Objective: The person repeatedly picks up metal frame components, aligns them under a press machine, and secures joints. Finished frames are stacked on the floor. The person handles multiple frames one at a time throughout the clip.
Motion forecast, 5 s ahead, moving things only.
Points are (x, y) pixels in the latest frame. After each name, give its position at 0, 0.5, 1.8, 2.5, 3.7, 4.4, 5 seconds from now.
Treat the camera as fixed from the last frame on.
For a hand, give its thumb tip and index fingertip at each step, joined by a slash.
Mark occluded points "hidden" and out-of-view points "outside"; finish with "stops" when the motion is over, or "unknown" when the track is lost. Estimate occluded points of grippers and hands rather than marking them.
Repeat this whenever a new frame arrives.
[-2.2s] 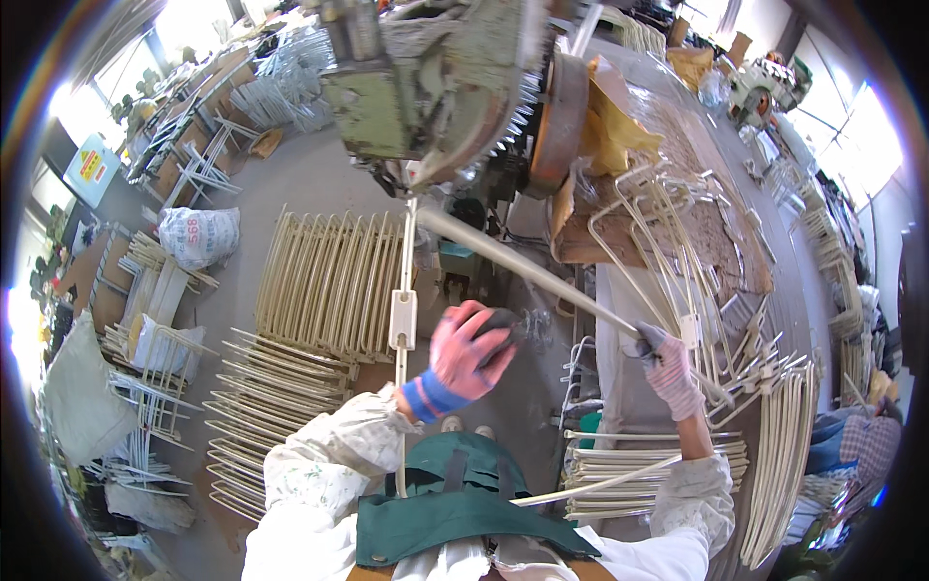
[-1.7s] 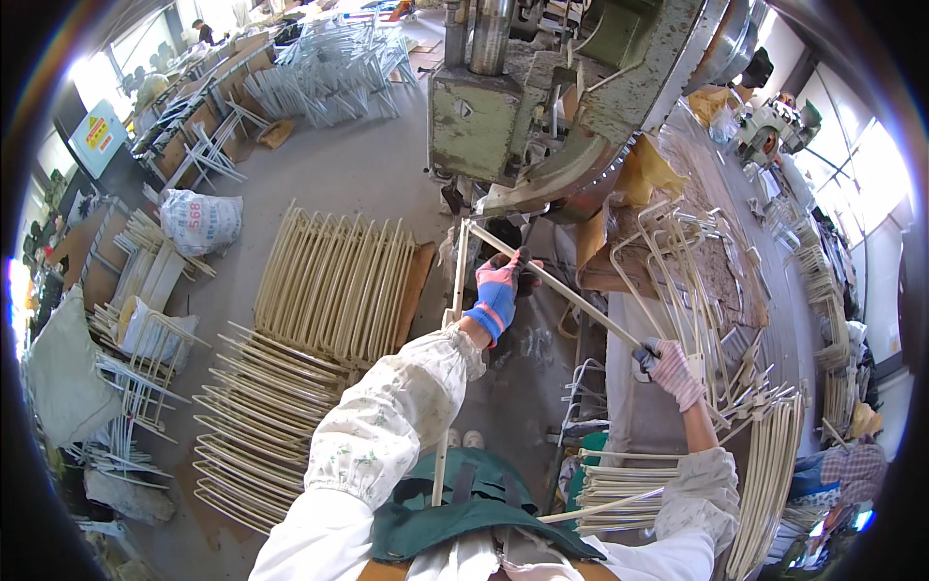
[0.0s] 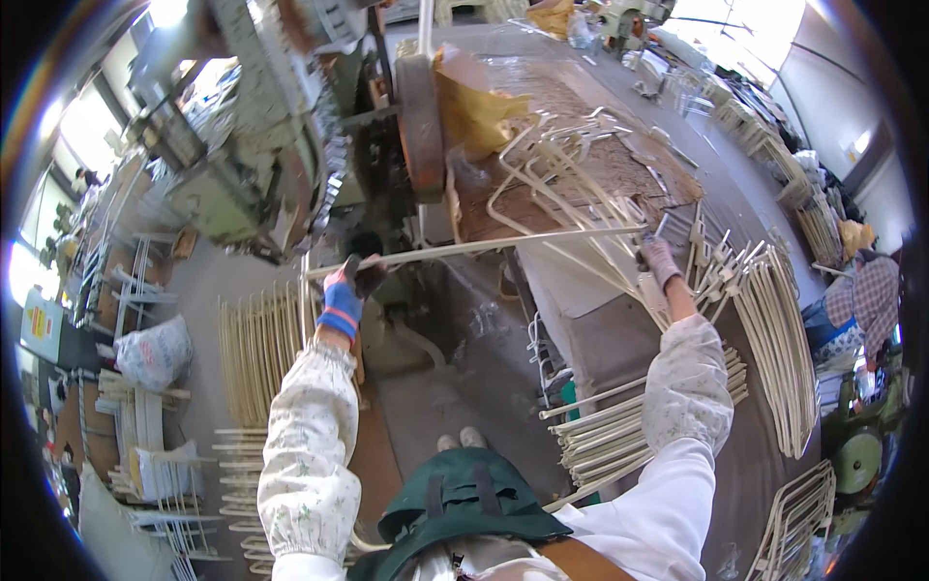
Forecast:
cream U-shaped tube frame with plastic brackets: (308, 334) (310, 335) (320, 368) (315, 354) (335, 315) (360, 327) (333, 314)
cream metal crossbar 1: (486, 244) (497, 227) (489, 247) (496, 215) (495, 170) (503, 187) (488, 164)
left hand: (353, 256)/(365, 255) (357, 245)/(372, 245) (314, 453)/(330, 460) (308, 443)/(327, 448) (325, 401)/(340, 401) (333, 309)/(344, 305) (302, 282)/(313, 283)
right hand: (637, 233)/(634, 249) (688, 196)/(682, 215) (710, 226)/(719, 233) (713, 192)/(723, 201) (640, 135)/(651, 143) (669, 128)/(683, 148) (646, 137)/(655, 146)

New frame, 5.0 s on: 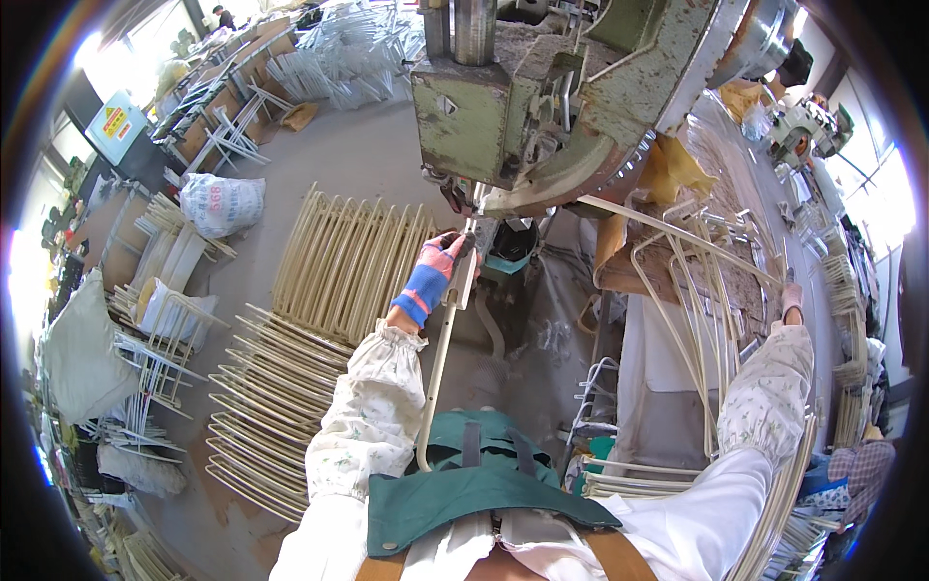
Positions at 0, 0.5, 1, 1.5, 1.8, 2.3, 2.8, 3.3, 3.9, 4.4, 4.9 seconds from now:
cream U-shaped tube frame with plastic brackets: (463, 276) (444, 283) (451, 279) (412, 278) (471, 273) (462, 276) (462, 276) (462, 276) (462, 276) (442, 274) (433, 272)
cream metal crossbar 1: (668, 227) (649, 222) (652, 222) (613, 223) (656, 254) (647, 231) (647, 231) (647, 231) (647, 231) (636, 231) (639, 247)
cream metal crossbar 2: hidden hidden hidden hidden hidden (637, 417) (637, 300) (635, 289) (637, 290) (601, 288) (598, 291)
left hand: (463, 236)/(471, 243) (443, 243)/(454, 250) (450, 236)/(462, 246) (413, 243)/(416, 233) (495, 246)/(500, 235) (544, 355)/(549, 361) (479, 246)/(501, 259) (525, 233)/(531, 243) (536, 240)/(544, 256) (524, 241)/(537, 257) (509, 236)/(530, 261)
right hand: (786, 277)/(787, 287) (765, 255)/(767, 269) (770, 260)/(769, 269) (711, 310)/(715, 309) (609, 466)/(609, 461) (562, 405)/(565, 388) (669, 328)/(666, 299) (656, 310)/(649, 283) (657, 305)/(641, 282) (729, 333)/(723, 341) (730, 336)/(720, 347)

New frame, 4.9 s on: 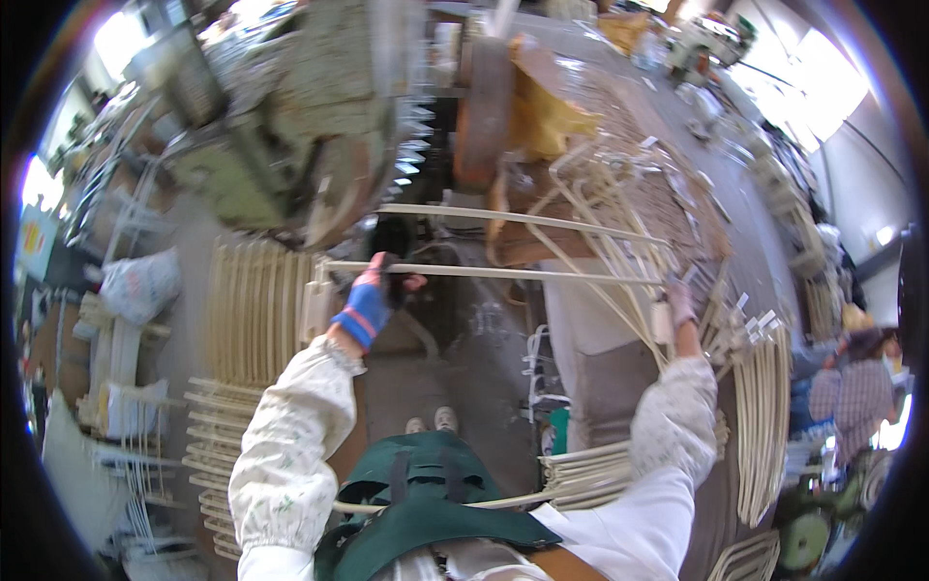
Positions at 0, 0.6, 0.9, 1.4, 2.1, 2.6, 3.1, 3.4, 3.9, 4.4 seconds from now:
cream U-shaped tube frame with plastic brackets: (315, 309) (317, 303) (323, 310) (319, 308) (331, 308) (324, 301) (351, 354) (402, 338) (467, 305) (447, 267)
cream metal crossbar 1: (523, 218) (568, 217) (578, 223) (560, 217) (571, 231) (565, 203) (595, 280) (702, 301) (699, 421) (580, 454)
cream metal crossbar 2: (501, 273) (541, 265) (555, 273) (547, 265) (550, 274) (545, 257) (584, 335) (655, 364) (653, 417) (556, 465)
left hand: (381, 248)/(410, 266) (344, 272)/(367, 276) (306, 432)/(325, 451) (302, 431)/(317, 449) (305, 428)/(320, 448) (302, 441)/(317, 461) (326, 461)/(344, 480) (347, 471)/(362, 478) (367, 395)/(369, 387) (308, 307)/(314, 300)
right hand: (668, 277)/(661, 290) (748, 268)/(752, 287) (765, 290)/(773, 302) (757, 276)/(763, 289) (757, 288)/(764, 299) (756, 277)/(764, 291) (791, 346)/(781, 358) (808, 450)/(805, 446) (757, 525)/(746, 531) outside

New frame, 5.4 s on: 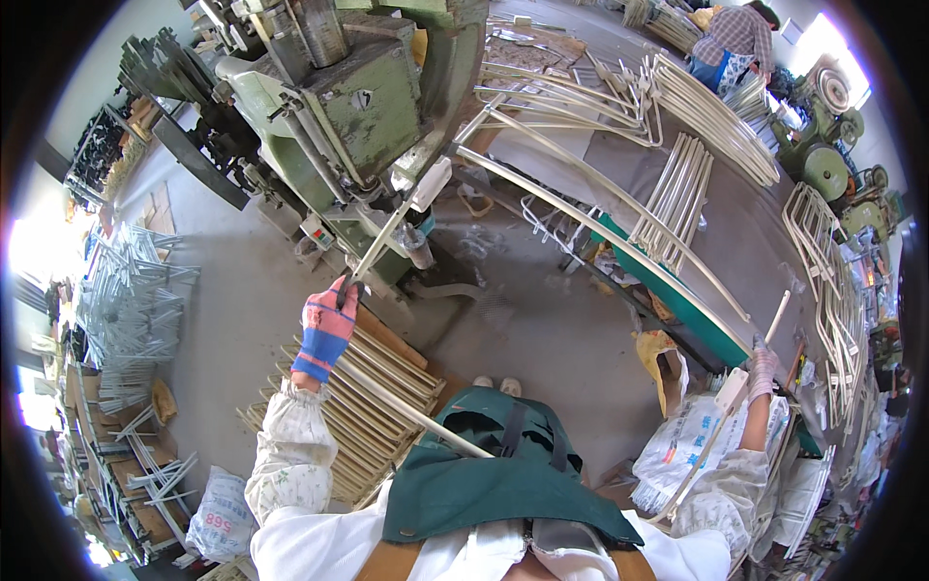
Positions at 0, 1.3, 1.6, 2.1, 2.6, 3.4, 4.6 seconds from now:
cream U-shaped tube frame with plastic brackets: (430, 183) (432, 184) (426, 187) (408, 198) (404, 201) (435, 192) (435, 192)
cream metal crossbar 1: (639, 211) (648, 220) (630, 213) (589, 213) (572, 198) (612, 202) (612, 202)
cream metal crossbar 2: (624, 244) (623, 252) (609, 247) (570, 259) (554, 247) (602, 238) (602, 238)
cream metal crossbar 3: hidden hidden hidden hidden hidden (692, 276) (570, 315)
left hand: (354, 287)/(350, 279) (356, 286)/(350, 278) (357, 290)/(350, 281) (349, 296)/(344, 287) (353, 300)/(345, 289) (551, 284)/(555, 275) (475, 253)/(481, 259)
right hand: (759, 332)/(756, 348) (760, 341)/(754, 356) (739, 330)/(736, 343) (660, 218)/(658, 218) (644, 222)/(644, 220) (622, 288)/(616, 276) (619, 347)/(616, 329)

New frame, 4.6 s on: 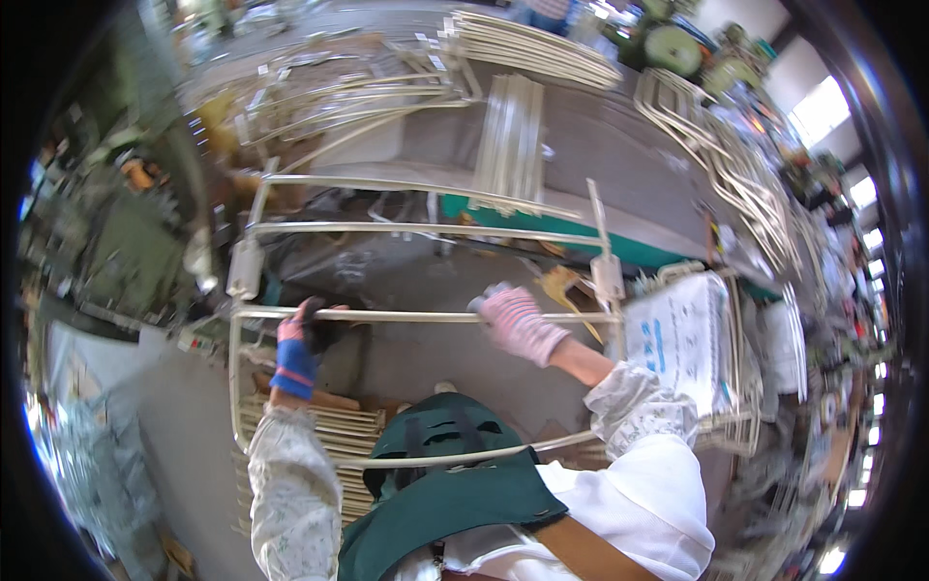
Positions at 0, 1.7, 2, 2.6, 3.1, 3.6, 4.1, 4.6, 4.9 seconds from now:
cream U-shaped tube frame with plastic brackets: (245, 269) (232, 282) (236, 277) (250, 267) (253, 216) (270, 187) (272, 213) (292, 209) (273, 219)
cream metal crossbar 1: (428, 187) (431, 194) (427, 190) (430, 176) (446, 147) (464, 126) (444, 161) (457, 165) (421, 154)
cream metal crossbar 2: (433, 228) (439, 233) (438, 229) (436, 216) (450, 182) (469, 161) (446, 190) (448, 215) (418, 206)
cream metal crossbar 3: (428, 317) (459, 316) (454, 315) (453, 314) (457, 279) (463, 252) (451, 265) (432, 310) (408, 304)
left hand: (312, 302)/(324, 303) (232, 385)/(249, 393) (236, 393)/(246, 394) (239, 397)/(251, 400) (227, 346)/(235, 344) (232, 326)/(237, 325) (238, 332)/(239, 331) (237, 325)/(233, 317) (225, 354)/(218, 341)
right hand: (496, 324)/(486, 307) (693, 347)/(703, 336) (689, 336)/(696, 329) (693, 324)/(696, 316) (693, 341)/(696, 333) (697, 304)/(700, 299) (653, 297)/(647, 300) (531, 179)/(529, 177) (496, 185)/(495, 185)

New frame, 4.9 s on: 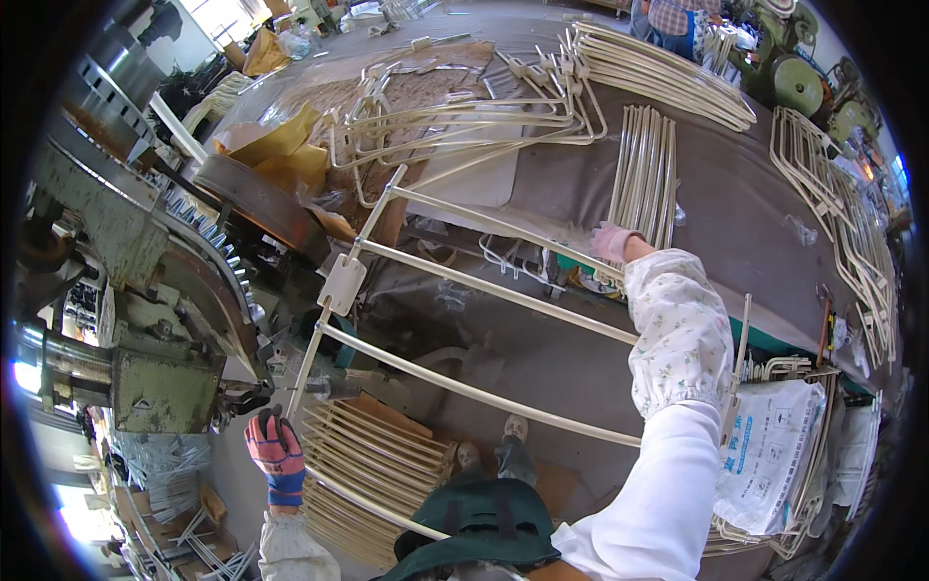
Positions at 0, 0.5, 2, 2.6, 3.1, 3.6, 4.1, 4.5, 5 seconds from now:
cream U-shaped tube frame with plastic brackets: (341, 285) (327, 298) (327, 298) (330, 303) (331, 292) (327, 299) (327, 292) (342, 318) (460, 317)
cream metal crossbar 1: (515, 231) (489, 300) (489, 300) (552, 302) (530, 284) (499, 287) (489, 270) (584, 264) (876, 202)
cream metal crossbar 2: (508, 295) (472, 341) (472, 341) (538, 340) (521, 330) (497, 335) (491, 315) (573, 350) (804, 385)
cream metal crossbar 3: (486, 397) (489, 395) (489, 395) (515, 390) (544, 380) (535, 382) (529, 375) (561, 433) (687, 474)
cream metal crossbar 4: hidden (564, 322) (468, 444) (500, 448) (520, 437) (513, 436) (511, 435) (535, 492) (649, 512)
left hand: (282, 428)/(274, 417) (407, 439)/(396, 397) (328, 376)/(348, 378) (325, 384)/(336, 399) (310, 427)/(314, 430) (306, 428)/(311, 437) (310, 434)/(311, 440) (333, 471)/(339, 472) (337, 491)/(452, 353)
right hand: (605, 244)/(604, 244) (470, 383)/(463, 367) (503, 468)/(505, 455) (701, 463)/(706, 463) (777, 467)/(787, 458) (776, 467)/(782, 460) (769, 458)/(768, 455) (768, 513)/(781, 502) (815, 451)/(816, 441)

